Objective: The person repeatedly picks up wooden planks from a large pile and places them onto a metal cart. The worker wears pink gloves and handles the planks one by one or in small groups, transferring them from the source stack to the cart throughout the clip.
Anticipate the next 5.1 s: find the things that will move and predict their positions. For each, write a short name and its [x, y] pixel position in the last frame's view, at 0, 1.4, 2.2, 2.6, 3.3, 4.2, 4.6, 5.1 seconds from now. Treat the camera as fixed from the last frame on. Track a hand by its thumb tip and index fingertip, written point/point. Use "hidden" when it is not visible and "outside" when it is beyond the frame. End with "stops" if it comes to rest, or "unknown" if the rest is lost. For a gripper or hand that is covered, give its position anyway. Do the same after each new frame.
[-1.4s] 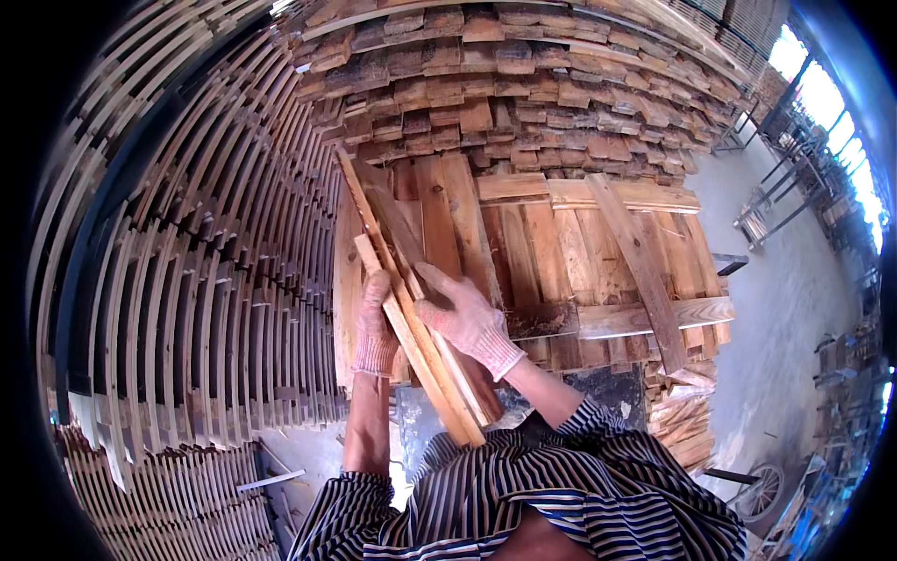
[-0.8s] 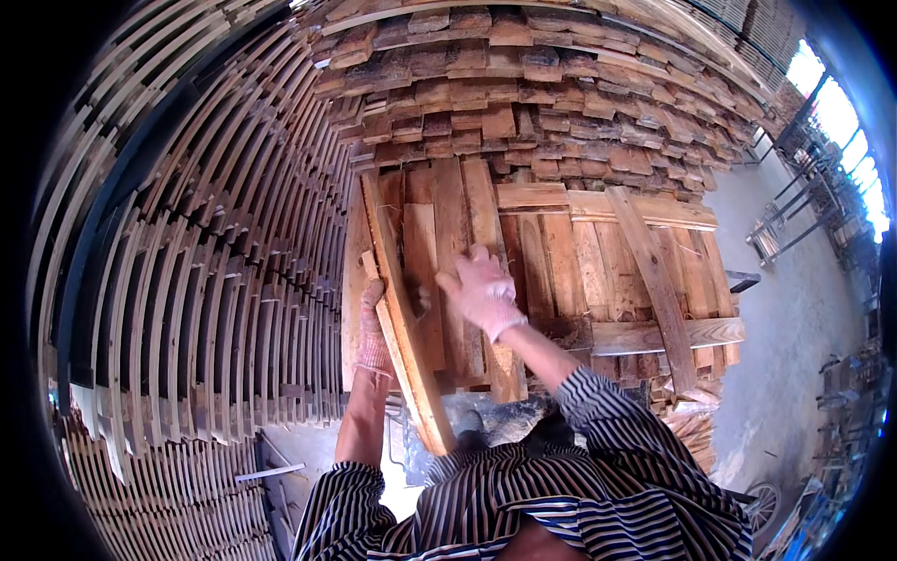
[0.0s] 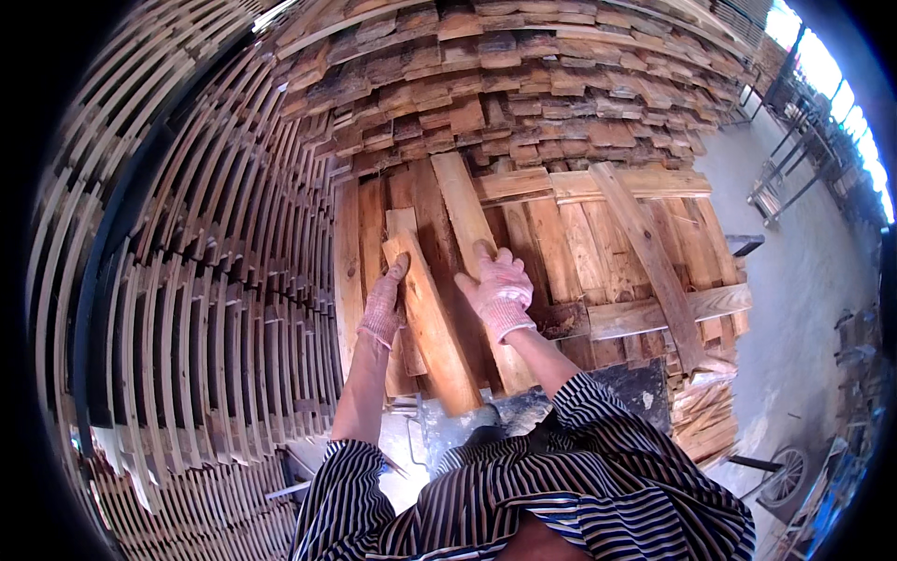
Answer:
long pale plank: [479, 266] [455, 263] stops
short orange plank: [430, 323] [579, 220] [469, 232] [484, 207] stops
short tan plank: hidden hidden hidden hidden hidden [691, 351] [743, 352] [777, 299]
long reddish plank: hidden hidden hidden hidden [733, 364] [734, 364] [764, 341] [766, 235]
left hand: [403, 254]/[409, 254] [317, 264]/[312, 268] [309, 266]/[314, 264] [312, 250]/[318, 245] [668, 395]/[660, 394] [684, 356]/[678, 359] [741, 363]/[737, 352] [768, 259]/[768, 260]
right hand: [463, 277]/[482, 242] [586, 243]/[589, 202] [485, 250]/[497, 248] [489, 232]/[518, 215] [686, 378]/[682, 380] [710, 368]/[704, 373] [735, 370]/[730, 366] [788, 351]/[759, 338]

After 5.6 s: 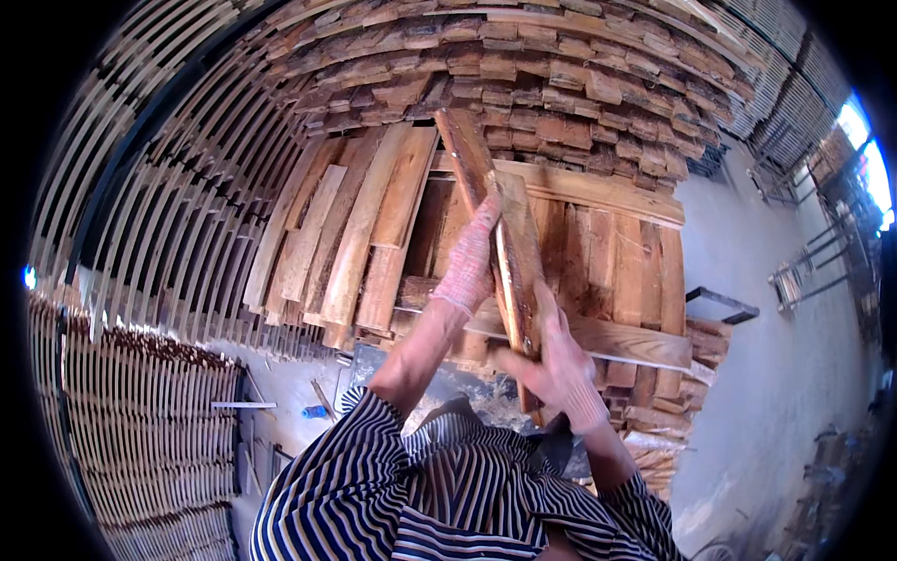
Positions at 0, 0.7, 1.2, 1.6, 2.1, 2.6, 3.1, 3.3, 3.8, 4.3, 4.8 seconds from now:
short tan plank: [519, 266] [450, 258] [427, 235] hidden hidden hidden hidden hidden hidden hidden hidden
long reddish plank: [484, 224] [434, 183] [445, 157] stops
narrow tan plank: [673, 355] [673, 355] [673, 355] [673, 355] [673, 355] [673, 355] [666, 353] [670, 350] [676, 365] [695, 363] [725, 357]
reddish bark plank: [690, 341] [690, 341] [690, 341] [690, 341] [690, 341] [690, 341] [693, 346] [690, 341] [698, 353] [704, 381] [731, 398]
pale yellow plank: hidden hidden hidden hidden hidden hidden hidden hidden [699, 334] [697, 365] [754, 378]
left hand: [493, 197]/[511, 200] [424, 167]/[456, 186] [399, 201]/[396, 177] [384, 199]/[379, 176] [721, 301]/[723, 289] [663, 328]/[653, 303] [660, 337]/[657, 313] [663, 326]/[651, 313] [676, 352]/[673, 334] [681, 399]/[673, 401] [715, 401]/[715, 371]
right hand: [503, 357]/[546, 281] [429, 275]/[476, 230] [405, 248]/[429, 219] [397, 294]/[412, 262] [624, 411]/[615, 408] [655, 411]/[647, 413] [671, 342]/[659, 356] [676, 338]/[661, 343] [691, 359]/[673, 355] [679, 396]/[667, 394] [728, 396]/[719, 386]

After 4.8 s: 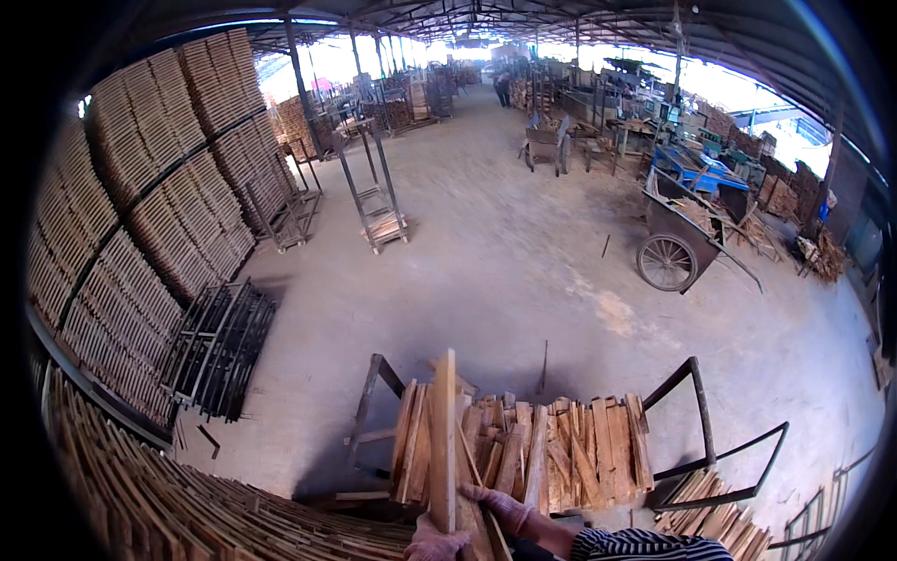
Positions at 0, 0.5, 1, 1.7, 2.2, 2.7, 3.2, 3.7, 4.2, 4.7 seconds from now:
narrow tan plank: [413, 512] [376, 554] hidden hidden hidden hidden hidden hidden hidden hidden
reddish bark plank: [469, 484] outside hidden hidden hidden hidden hidden hidden hidden hidden
pale yellow plank: [443, 442] outside hidden hidden hidden hidden hidden hidden hidden hidden
left hand: [470, 538]/[432, 519] outside unknown
right hand: [466, 493]/[453, 501] outside unknown

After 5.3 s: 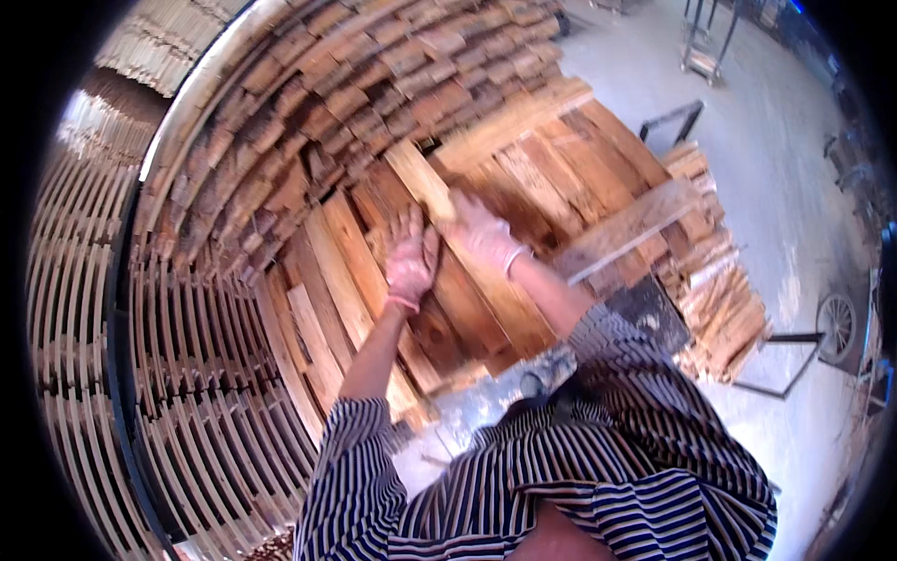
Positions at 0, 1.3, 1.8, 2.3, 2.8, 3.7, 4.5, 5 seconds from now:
pale yellow plank: [462, 238] hidden hidden hidden hidden hidden [453, 207] [453, 207]
whitish grey plank: hidden [717, 180] [675, 192] [705, 208] [705, 218] [763, 145] [590, 191] [542, 207]
short dark bark plank: hidden hidden hidden hidden [694, 219] [749, 141] [490, 255] [444, 303]
plank with partial bark: hidden hidden hidden hidden [704, 203] [754, 120] [540, 208] [440, 286]
smooth tan plank: hidden hidden hidden hidden [685, 215] [734, 130] [459, 273] [420, 318]
left hand: [436, 235]/[413, 209] [668, 152]/[662, 154] [636, 211]/[627, 219] [681, 244]/[669, 246] [687, 225]/[675, 232] [750, 161]/[727, 144] [483, 264]/[476, 246] [407, 318]/[430, 287]
right hand: [444, 227]/[457, 202] [707, 258]/[708, 253] [703, 271]/[702, 272] [686, 221]/[703, 234] [693, 229]/[692, 237] [757, 178]/[759, 165] [590, 219]/[569, 163] [515, 210]/[506, 172]

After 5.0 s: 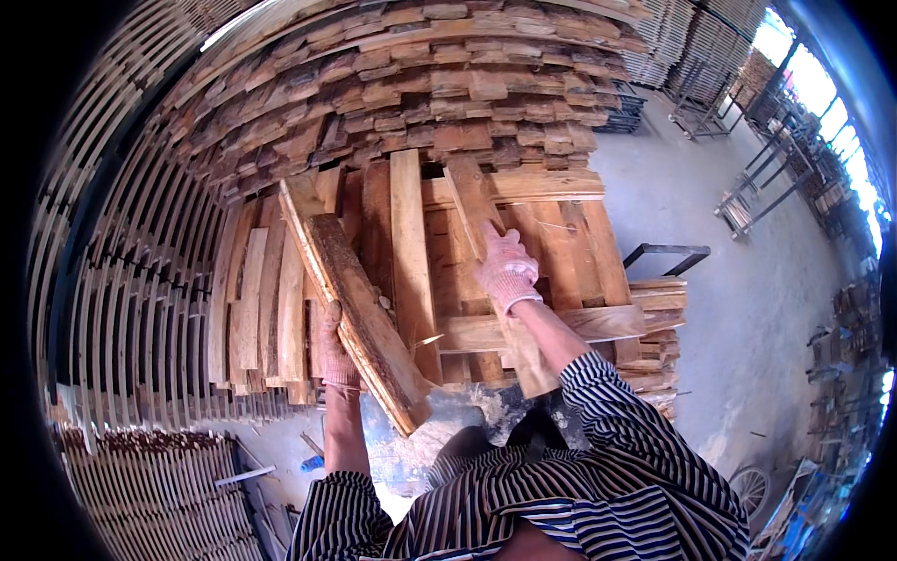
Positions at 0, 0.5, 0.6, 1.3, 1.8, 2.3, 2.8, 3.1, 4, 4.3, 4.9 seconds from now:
whitish grey plank: [498, 273] [447, 235] stops
short dark bark plank: [367, 309] [374, 295] [393, 288] hidden hidden hidden hidden hidden hidden hidden hidden
plank with partial bark: [350, 295] [355, 297] [367, 280] [466, 251] [482, 249] [482, 265] [525, 242] stops
smooth tan plank: [341, 309] [354, 319] [361, 300] [434, 267] [385, 293] [383, 293] [471, 269] [519, 258] stops
left hand: [329, 303]/[364, 288] [345, 291]/[368, 280] [364, 280]/[381, 268] [445, 261]/[461, 254] [363, 268]/[401, 274] [361, 269]/[400, 270] [444, 249]/[458, 245] [478, 250]/[469, 214] [666, 238]/[650, 227] [617, 280]/[592, 292] [614, 314]/[606, 321]
right hand: [475, 264]/[488, 227] [377, 306]/[400, 255] [383, 316]/[406, 261] [460, 306]/[489, 248] [473, 294]/[494, 258] [473, 263]/[499, 247] [450, 280]/[476, 233] [507, 268]/[525, 239] [608, 385]/[604, 392] [636, 393]/[633, 394] [641, 318]/[643, 335]

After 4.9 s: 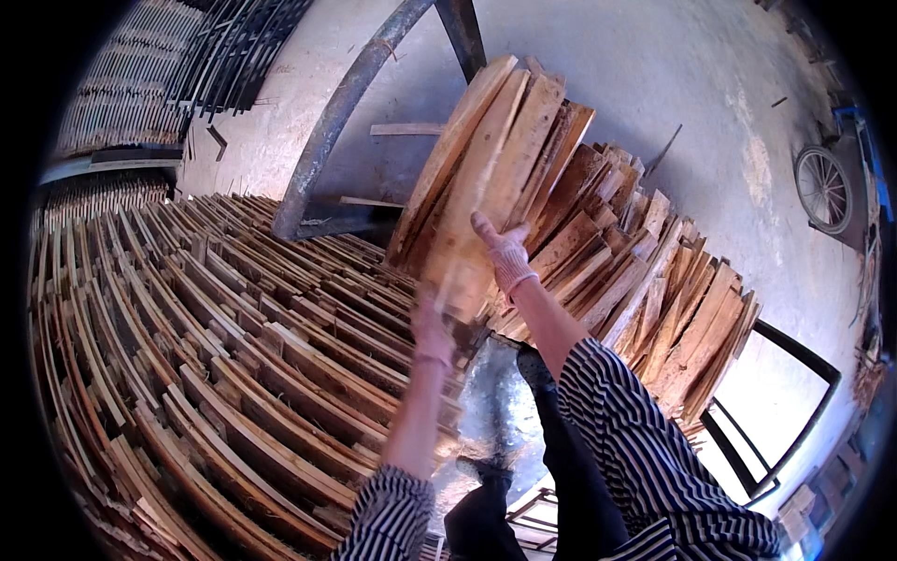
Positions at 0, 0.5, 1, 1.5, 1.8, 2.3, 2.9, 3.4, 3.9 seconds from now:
dark bark-edged plank: [540, 182] [609, 253] hidden hidden hidden hidden outside outside outside
light knotted plank: [474, 189] [566, 244] [511, 512] hidden hidden hidden outside outside outside
orange-brown plank: [512, 175] [594, 240] [568, 450] hidden hidden hidden outside outside outside
left hand: [434, 279]/[442, 284] [596, 345]/[573, 329] [572, 560]/[539, 517] unknown
right hand: [481, 226]/[524, 221] [592, 307]/[585, 296] [582, 486]/[553, 461] unknown

